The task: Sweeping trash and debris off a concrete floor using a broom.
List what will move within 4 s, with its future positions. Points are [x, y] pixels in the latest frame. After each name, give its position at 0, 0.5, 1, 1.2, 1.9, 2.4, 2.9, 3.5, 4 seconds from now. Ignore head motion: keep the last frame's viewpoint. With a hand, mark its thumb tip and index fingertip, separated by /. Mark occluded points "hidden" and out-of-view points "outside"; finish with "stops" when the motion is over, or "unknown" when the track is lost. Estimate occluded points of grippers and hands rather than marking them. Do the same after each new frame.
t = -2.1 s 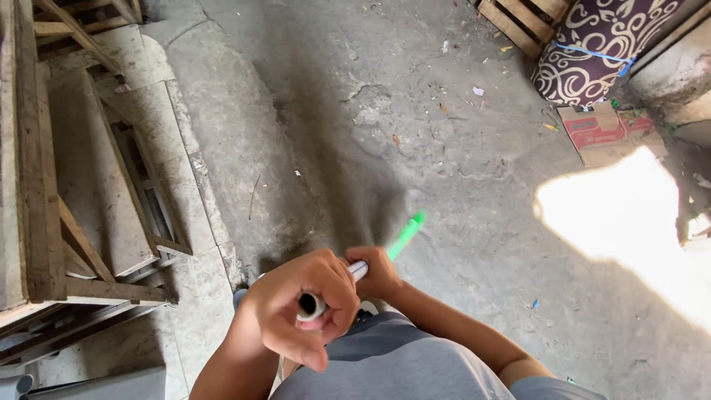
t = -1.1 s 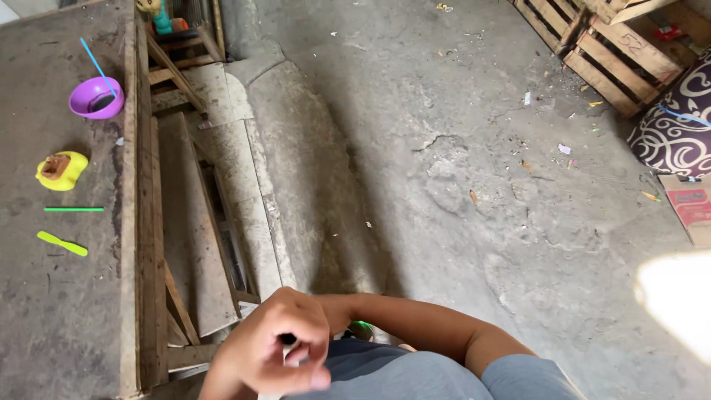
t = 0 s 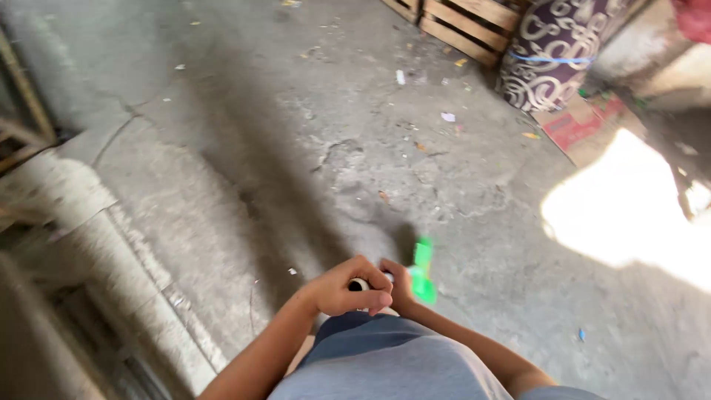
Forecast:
broom with green head and pale blue handle: [409, 272] [437, 196] [377, 110] [382, 77] [481, 33] [541, 51] [543, 2] outside outside
left hand: [388, 298]/[372, 308] [406, 264]/[395, 258] [392, 133]/[374, 127] [380, 99]/[367, 99] [523, 27]/[501, 19] [543, 18]/[527, 22] outside outside outside
right hand: [371, 282]/[383, 280] [396, 219]/[405, 229] [359, 143]/[365, 145] [361, 114]/[370, 121] [450, 87]/[458, 90] [493, 90]/[496, 90] [513, 44]/[520, 43] outside [506, 10]/[501, 8]

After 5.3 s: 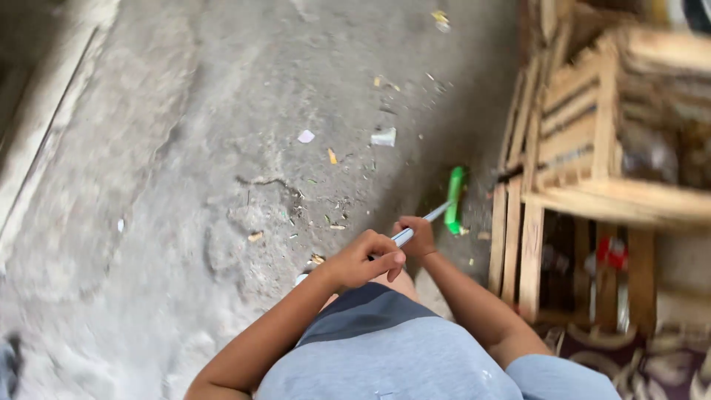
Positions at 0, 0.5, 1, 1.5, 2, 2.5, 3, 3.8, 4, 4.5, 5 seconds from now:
broom with green head and pale blue handle: [409, 232] [439, 241] [392, 330] [374, 373] [496, 210] [446, 142] [369, 76] outside outside outside outside
left hand: [403, 261]/[384, 278] [453, 295]/[441, 299] outside outside [508, 240]/[481, 254] [460, 153]/[438, 165] [392, 69]/[380, 73] outside outside outside outside
right hand: [395, 228]/[404, 233] [416, 245]/[424, 242] [364, 308]/[383, 302] [356, 361]/[367, 348] [443, 242]/[450, 234] [423, 160]/[430, 157] [345, 127]/[349, 122] [385, 31]/[374, 26] [413, 27]/[409, 22] [352, 8]/[364, 10] outside

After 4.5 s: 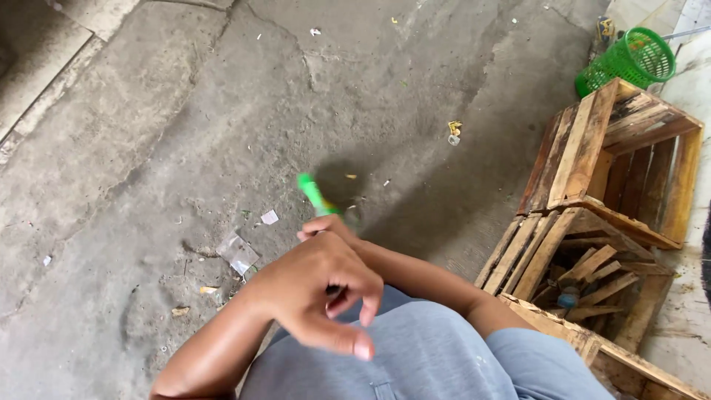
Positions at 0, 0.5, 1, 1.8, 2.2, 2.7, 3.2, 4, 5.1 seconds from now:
broom with green head and pale blue handle: [322, 212] [358, 176] [488, 110] outside outside outside outside outside outside
left hand: [365, 355]/[352, 322] [314, 170]/[330, 200] [587, 143]/[563, 145] outside outside outside outside outside outside
right hand: [305, 226]/[319, 232] [346, 185]/[352, 186] [435, 155]/[444, 147] [498, 30]/[511, 36] [482, 15]/[482, 17] outside outside outside outside

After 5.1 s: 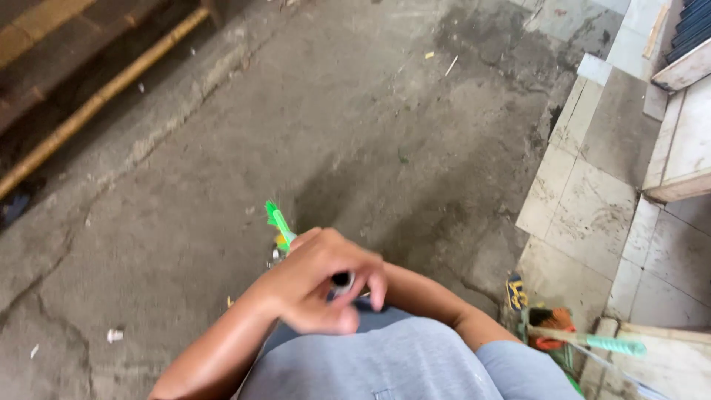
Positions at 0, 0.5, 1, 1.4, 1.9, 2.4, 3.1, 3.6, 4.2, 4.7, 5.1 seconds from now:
broom with green head and pale blue handle: [289, 238] [412, 137] [435, 27] [412, 21] outside outside outside outside outside outside outside
left hand: [355, 331]/[369, 304] [398, 94]/[403, 132] outside/[471, 3] outside outside outside outside outside outside outside outside
right hand: [316, 254]/[320, 248] [398, 161]/[400, 157] [402, 81]/[412, 83] [392, 71]/[392, 73] outside/[442, 4] outside outside outside outside outside outside

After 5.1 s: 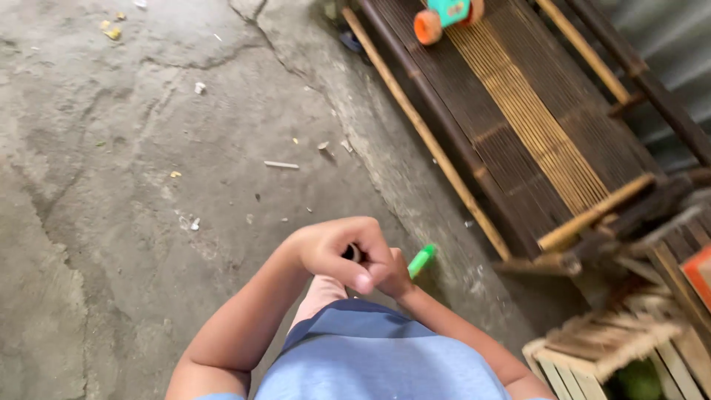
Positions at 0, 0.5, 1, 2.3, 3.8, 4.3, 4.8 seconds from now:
broom with green head and pale blue handle: [413, 269] [303, 86] [284, 67] [145, 317] outside outside outside
left hand: [365, 298]/[345, 283] [292, 153]/[278, 138] [358, 48]/[337, 70] [158, 365]/[159, 354] outside outside outside
right hand: [359, 274]/[359, 267] [307, 171]/[306, 149] [276, 100]/[286, 95] [237, 340]/[230, 337] outside outside outside

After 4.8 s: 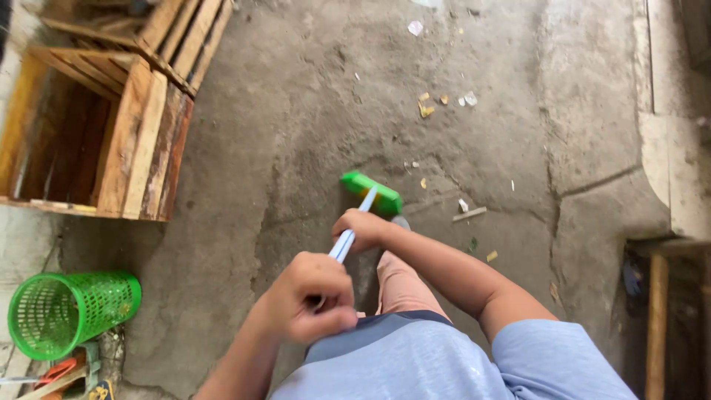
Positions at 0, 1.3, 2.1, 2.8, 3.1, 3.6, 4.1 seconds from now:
broom with green head and pale blue handle: [349, 236] outside outside outside outside outside outside
left hand: [353, 323]/[334, 313] outside outside outside outside outside outside
right hand: [343, 248]/[345, 243] outside outside outside outside outside outside

